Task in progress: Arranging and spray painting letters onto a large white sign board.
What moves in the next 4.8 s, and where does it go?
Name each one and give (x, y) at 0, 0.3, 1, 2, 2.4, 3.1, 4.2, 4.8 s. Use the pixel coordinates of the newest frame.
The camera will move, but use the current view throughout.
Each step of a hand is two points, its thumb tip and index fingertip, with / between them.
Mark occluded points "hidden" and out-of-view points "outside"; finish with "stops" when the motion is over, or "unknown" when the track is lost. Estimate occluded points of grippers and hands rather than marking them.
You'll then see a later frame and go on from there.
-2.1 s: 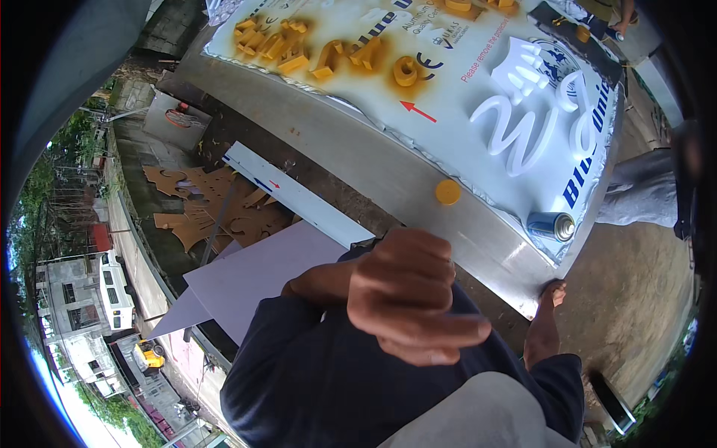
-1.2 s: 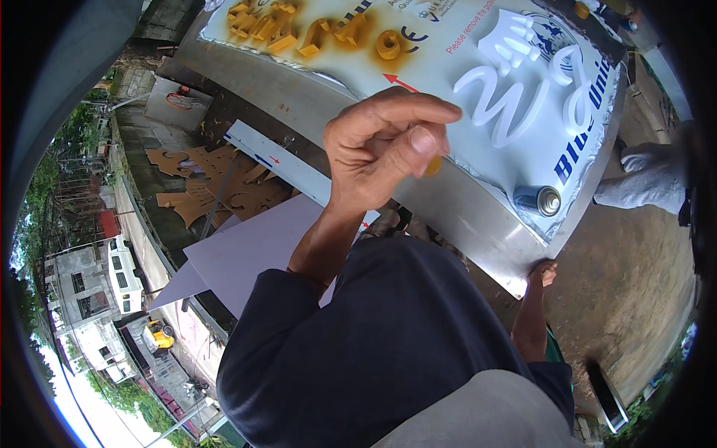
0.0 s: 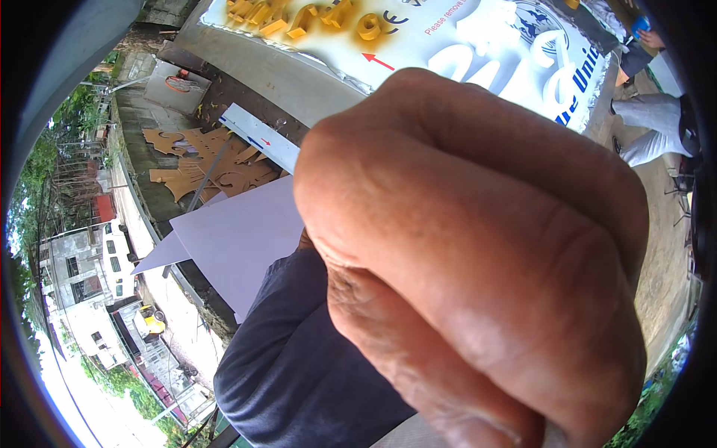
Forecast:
left hand: (566, 392)/(601, 375) (587, 411)/(623, 390) (477, 162)/(481, 147) (377, 149)/(378, 148) (349, 135)/(339, 126) (352, 144)/(337, 128) stops
right hand: (531, 243)/(522, 246) (526, 241)/(521, 246) (528, 242)/(521, 246) (536, 244)/(532, 243) (541, 242)/(536, 246) (541, 241)/(528, 250) (541, 239)/(527, 249) (502, 205)/(540, 197)

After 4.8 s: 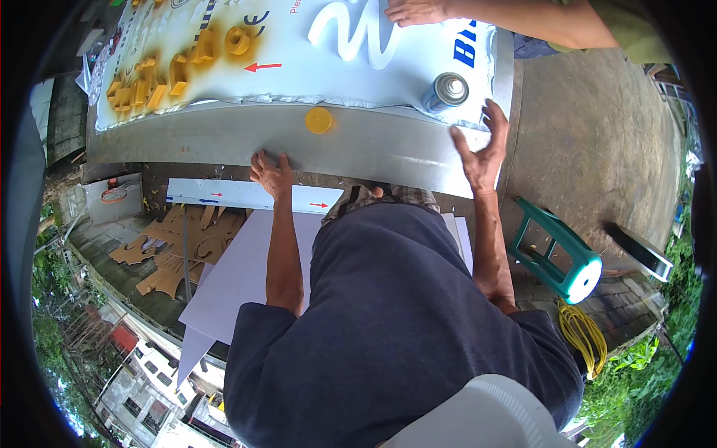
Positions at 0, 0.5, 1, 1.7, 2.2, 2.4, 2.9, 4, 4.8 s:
blue spray paint can: (446, 93) (478, 94) (294, 123) (328, 95) (291, 114) (247, 123) (209, 127) (205, 106) (206, 110)
left hand: (284, 156)/(261, 151) (276, 153)/(254, 148) (249, 168)/(286, 142) (243, 149)/(254, 139) (174, 148)/(174, 146) (156, 156)/(150, 159) (149, 150)/(154, 152) stops
right hand: (454, 132)/(488, 104) (479, 89)/(513, 83) (254, 129)/(313, 68) (325, 70)/(377, 40) (271, 101)/(333, 69) (227, 111)/(275, 85) (200, 112)/(225, 103) (200, 94)/(216, 87) (202, 98)/(216, 88)

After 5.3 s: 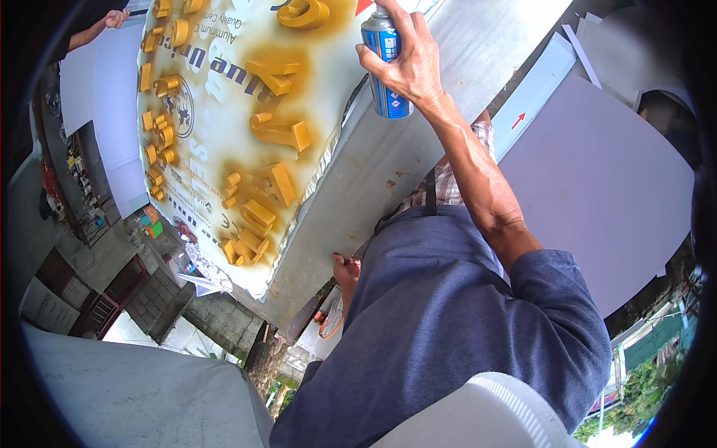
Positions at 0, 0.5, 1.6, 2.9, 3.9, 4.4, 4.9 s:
blue spray paint can: (387, 66) (392, 50) (552, 51) hidden hidden hidden hidden
left hand: (334, 254)/(341, 252) (333, 255)/(340, 254) (335, 251)/(342, 247) (440, 195)/(441, 198) (478, 177)/(470, 175) (472, 146)/(471, 155) (518, 47)/(486, 46)
right hand: (369, 50)/outside (372, 35)/outside (555, 41)/(616, 30) unknown

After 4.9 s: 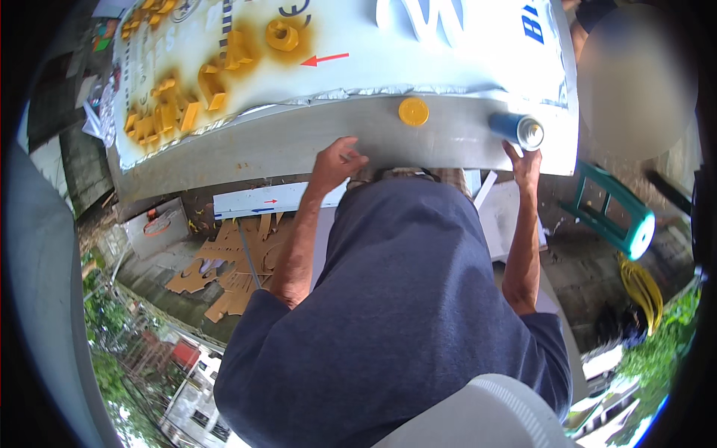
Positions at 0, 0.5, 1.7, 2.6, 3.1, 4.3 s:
left hand: (365, 160)/(354, 143) (381, 159)/(372, 154) (305, 164)/(317, 164) (306, 165)/(319, 163) (305, 164)/(320, 164) (304, 171)/(312, 170)
right hand: (507, 144)/(522, 126) (573, 133)/(579, 129) (569, 126)/(575, 124) (569, 129)/(575, 125) (569, 129)/(575, 128) (568, 136)/(575, 134)

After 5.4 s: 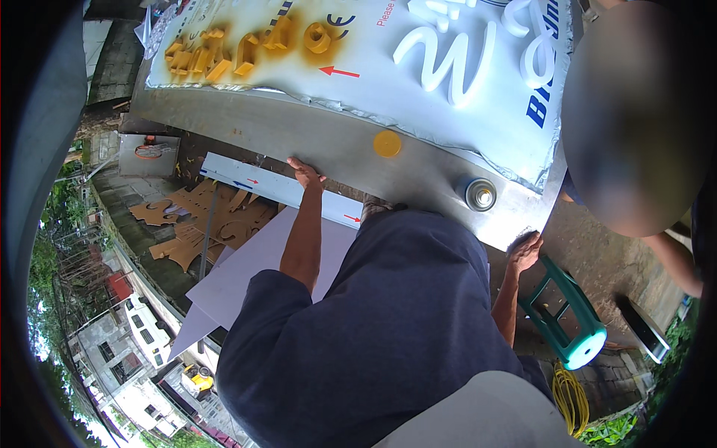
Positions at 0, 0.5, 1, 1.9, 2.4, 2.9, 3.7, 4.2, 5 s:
yellow spray can cap: (388, 143) (388, 143) (388, 143) (388, 143) (388, 143) (388, 143) (388, 143) (388, 143) (403, 152)
left hand: (287, 158)/(301, 160) (288, 156)/(302, 160) (288, 156)/(303, 160) (288, 157)/(303, 161) (289, 157)/(302, 159) (290, 156)/(305, 160) (306, 163)/(321, 182) (339, 156)/(338, 150) (418, 160)/(391, 140)
right hand: (538, 234)/(537, 235) (537, 232)/(537, 232) (538, 233)/(535, 234) (537, 233)/(536, 235) (537, 231)/(538, 233) (538, 232)/(536, 236) (542, 231)/(544, 232) (543, 230)/(542, 232) (558, 216)/(560, 209)

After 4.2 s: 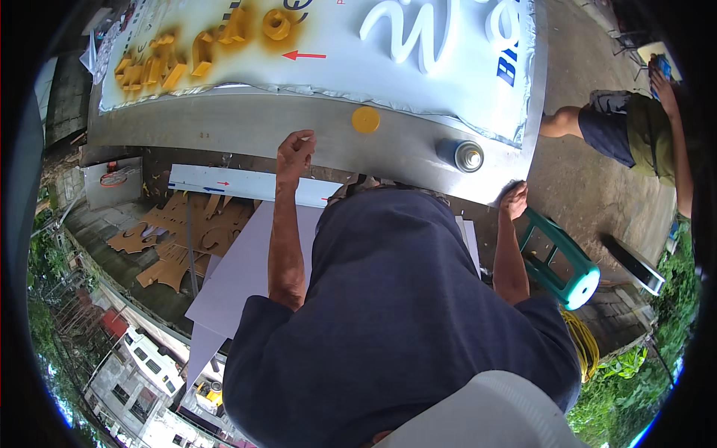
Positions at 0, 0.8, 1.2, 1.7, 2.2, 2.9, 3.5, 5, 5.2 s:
yellow spray can cap: (365, 120) (385, 126) (457, 150) (423, 156) (394, 142) (397, 137) stops
left hand: (317, 140)/(314, 134) (400, 132)/(371, 116) (462, 159)/(433, 121) (438, 160)/(397, 140) (407, 150)/(379, 131) (401, 244)/(411, 248) (377, 266)/(407, 265) (372, 222)/(374, 226) (370, 217)/(374, 220)
right hand: (524, 181)/(523, 183) (538, 167)/(538, 161) (522, 147)/(522, 145) (523, 150)/(522, 145) (521, 149)/(522, 142) (531, 147)/(523, 142) (530, 133)/(523, 138) stops

